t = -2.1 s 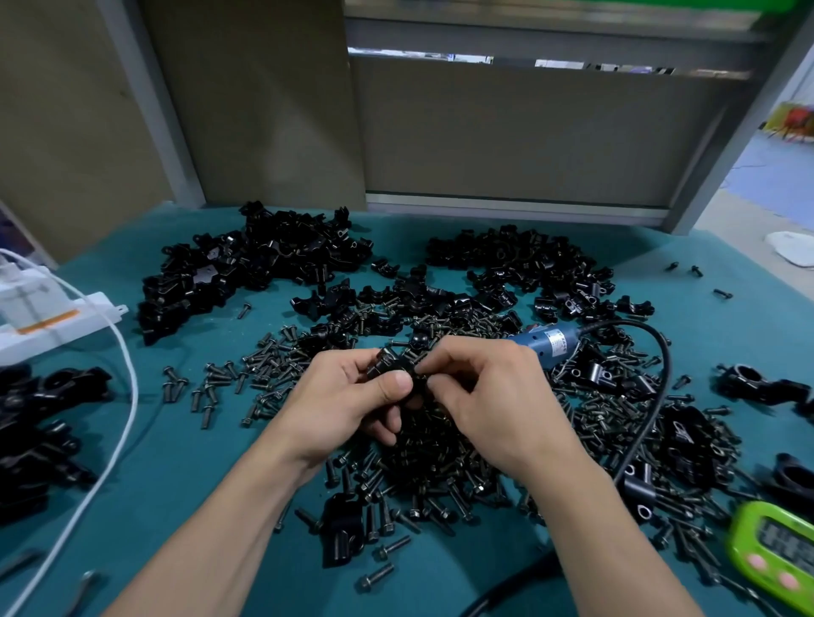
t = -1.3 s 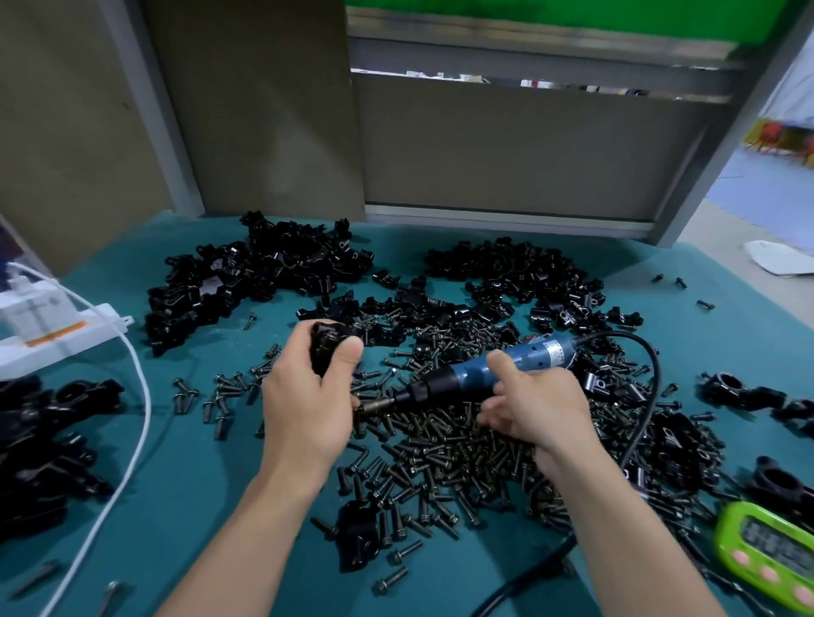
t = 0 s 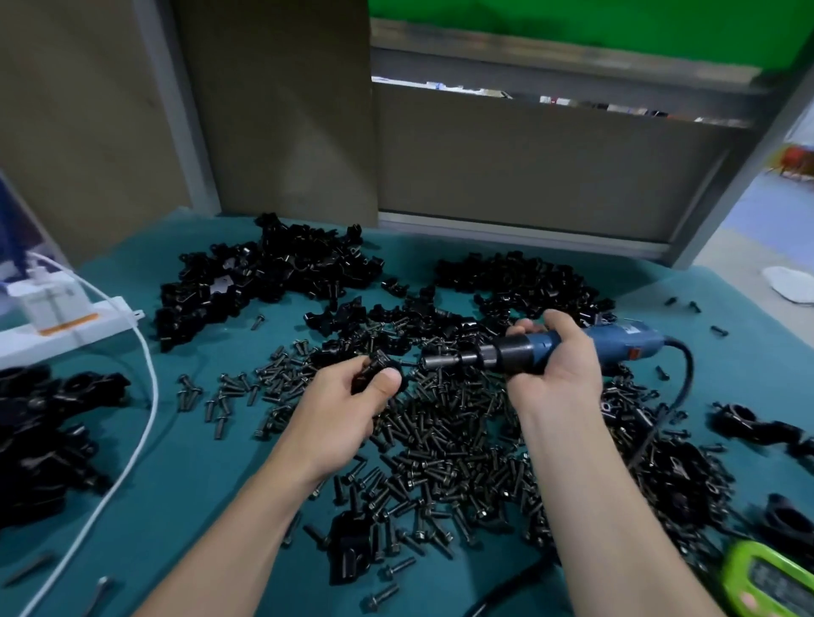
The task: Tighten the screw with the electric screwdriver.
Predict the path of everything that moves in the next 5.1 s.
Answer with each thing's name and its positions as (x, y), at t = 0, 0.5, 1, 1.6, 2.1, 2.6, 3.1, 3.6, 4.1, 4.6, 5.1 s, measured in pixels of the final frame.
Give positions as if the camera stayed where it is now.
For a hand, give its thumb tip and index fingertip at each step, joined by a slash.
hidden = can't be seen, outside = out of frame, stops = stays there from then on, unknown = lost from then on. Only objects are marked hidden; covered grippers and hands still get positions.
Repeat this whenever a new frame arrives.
blue electric screwdriver: (553, 350) (555, 350) (555, 362) (562, 360) (558, 349) (567, 356) (564, 366) (558, 352) (555, 383) (547, 391) (568, 383)
black plastic clamp part: (376, 373) (385, 381) (392, 401) (396, 429) (389, 421) (397, 421) (382, 434) (374, 361) (382, 369) (382, 389) (396, 411)
left hand: (396, 363)/(387, 388) (410, 374)/(373, 414) (411, 395)/(381, 409) (410, 388)/(375, 433) (396, 381)/(382, 410) (407, 384)/(378, 403) (392, 372)/(402, 430) (380, 373)/(378, 375) (393, 388)/(386, 381) (411, 411)/(392, 373) (384, 442)/(412, 408)
right hand: (530, 312)/(548, 321) (520, 327)/(548, 325) (520, 338)/(546, 334) (521, 337)/(545, 326) (625, 322)/(536, 308) (629, 335)/(572, 315) (642, 347)/(585, 320) (632, 316)/(563, 313) (624, 330)/(549, 341) (610, 329)/(538, 341) (565, 343)/(574, 348)

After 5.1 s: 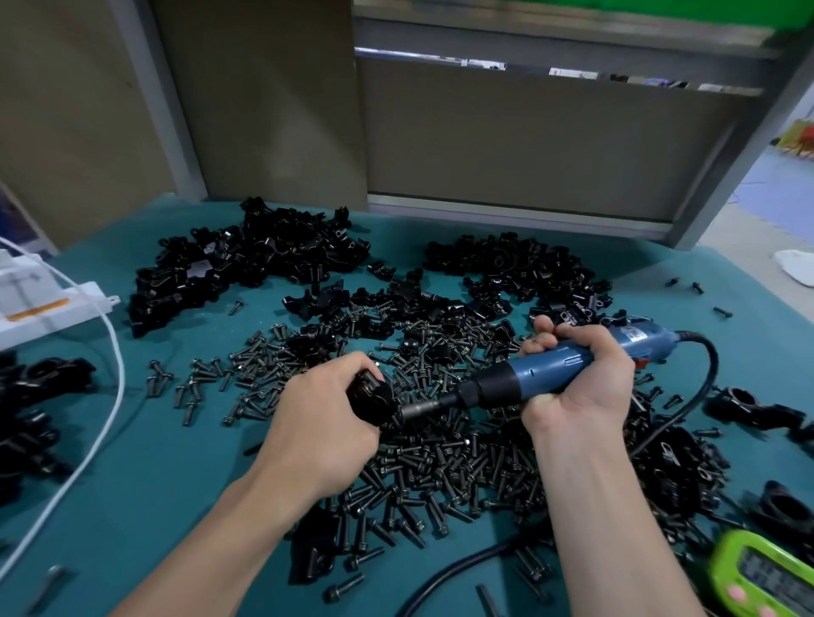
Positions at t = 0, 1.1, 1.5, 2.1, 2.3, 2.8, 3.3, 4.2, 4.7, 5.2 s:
blue electric screwdriver: (553, 369) (558, 368) (556, 358) (544, 344) (554, 348) (563, 350) (562, 355) (565, 357) (551, 362) (554, 361)
black plastic clamp part: (370, 398) (367, 399) (365, 405) (367, 406) (374, 410) (381, 410) (370, 404) (351, 396) (282, 332) (256, 328)
left hand: (359, 431)/(385, 395) (348, 427)/(373, 413) (341, 432)/(374, 413) (340, 435)/(363, 423) (344, 438)/(369, 425) (352, 439)/(382, 412) (351, 438)/(364, 417) (321, 375)/(358, 366) (311, 360)/(307, 346) (293, 338)/(278, 337)
right hand: (551, 326)/(562, 332) (554, 328)/(562, 333) (548, 320)/(560, 326) (608, 304)/(564, 297) (622, 314)/(564, 307) (596, 290)/(572, 317) (549, 320)/(571, 323) (553, 320)/(578, 317) (568, 305)/(561, 319) (610, 316)/(560, 324)

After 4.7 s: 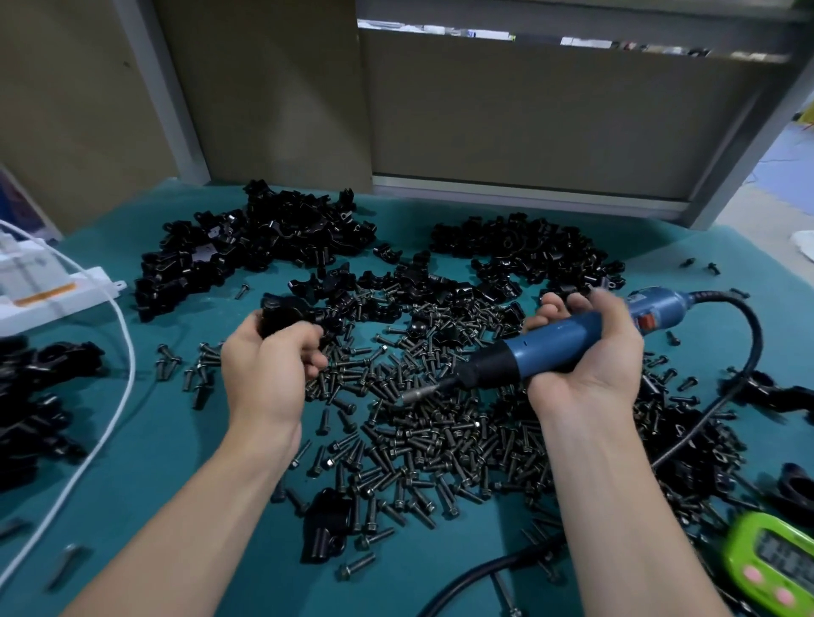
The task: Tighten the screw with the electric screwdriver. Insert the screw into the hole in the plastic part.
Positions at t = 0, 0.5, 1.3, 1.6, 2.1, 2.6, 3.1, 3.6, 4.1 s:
blue electric screwdriver: (560, 343) (559, 343) (529, 338) (508, 356) (542, 336) stops
black plastic clamp part: (285, 315) (258, 311) (243, 311) (224, 307) (235, 309) (246, 303) (334, 332) (379, 350) (384, 352)
dark metal screw: hidden hidden hidden hidden hidden hidden (415, 340) (434, 360) (420, 360)
left hand: (315, 343)/(310, 329) (296, 321)/(282, 320) (273, 301)/(263, 317) (237, 280)/(246, 309) (246, 281)/(258, 305) (278, 292)/(266, 312) (369, 338)/(354, 336) (419, 372)/(410, 355) (421, 377)/(418, 357)
right hand: (579, 284)/(571, 299) (622, 295)/(569, 304) (591, 288)/(576, 291) (565, 323)/(579, 315) (338, 376)/(329, 377) (342, 381)/(336, 385) (412, 346)/(413, 332) (433, 351)/(438, 344) (423, 359)/(425, 351)

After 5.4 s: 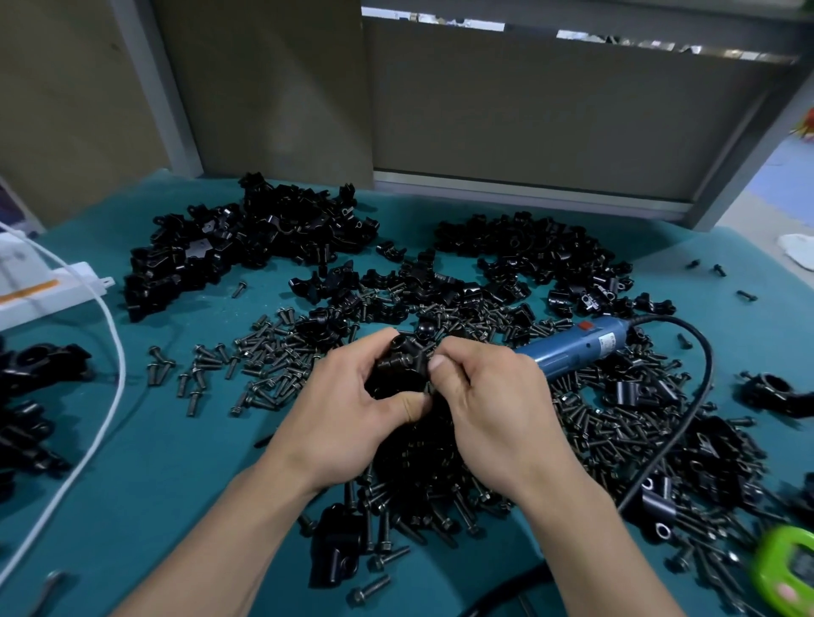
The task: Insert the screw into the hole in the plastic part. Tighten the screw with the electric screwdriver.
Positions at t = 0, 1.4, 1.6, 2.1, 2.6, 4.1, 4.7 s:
blue electric screwdriver: (562, 351) (594, 288) (606, 265) (606, 258) (601, 254) (595, 255) (588, 258)
black plastic clamp part: (399, 366) (372, 354) (380, 359) (390, 361) (385, 368) stops
dark metal screw: (426, 368) (403, 361) (413, 360) (417, 360) (414, 368) (410, 371) (406, 373)
left hand: (431, 396)/(424, 377) (408, 362)/(388, 338) (415, 378)/(399, 368) (433, 374)/(414, 368) (422, 380)/(400, 378) (420, 384)/(402, 378) (417, 391)/(398, 377)
right hand: (434, 351)/(450, 393) (558, 258)/(576, 264) (546, 247)/(579, 234) (538, 252)/(574, 235) (527, 253)/(561, 237) (517, 260)/(551, 240) (512, 262)/(544, 244)

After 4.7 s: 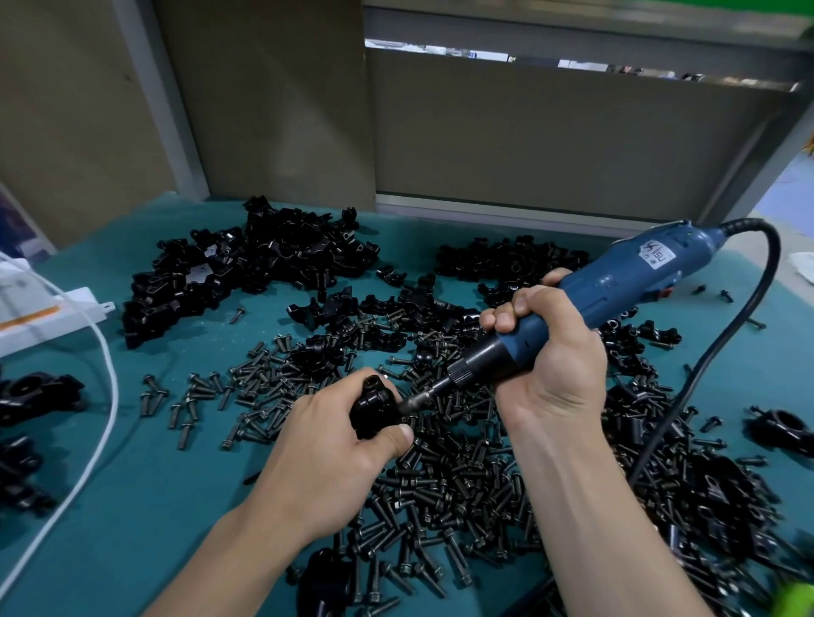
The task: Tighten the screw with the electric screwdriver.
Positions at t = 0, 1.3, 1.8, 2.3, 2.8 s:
blue electric screwdriver: (582, 302) (602, 305) (533, 357) (528, 337) (444, 428)
black plastic clamp part: (374, 408) (373, 399) (357, 391) (281, 391) outside
left hand: (410, 428)/(392, 413) (415, 428)/(399, 424) (396, 417)/(397, 391) (282, 363)/(310, 349) outside
right hand: (507, 297)/(540, 280) (575, 275)/(562, 252) (501, 355)/(520, 352) (450, 336)/(466, 324) (23, 515)/(7, 492)

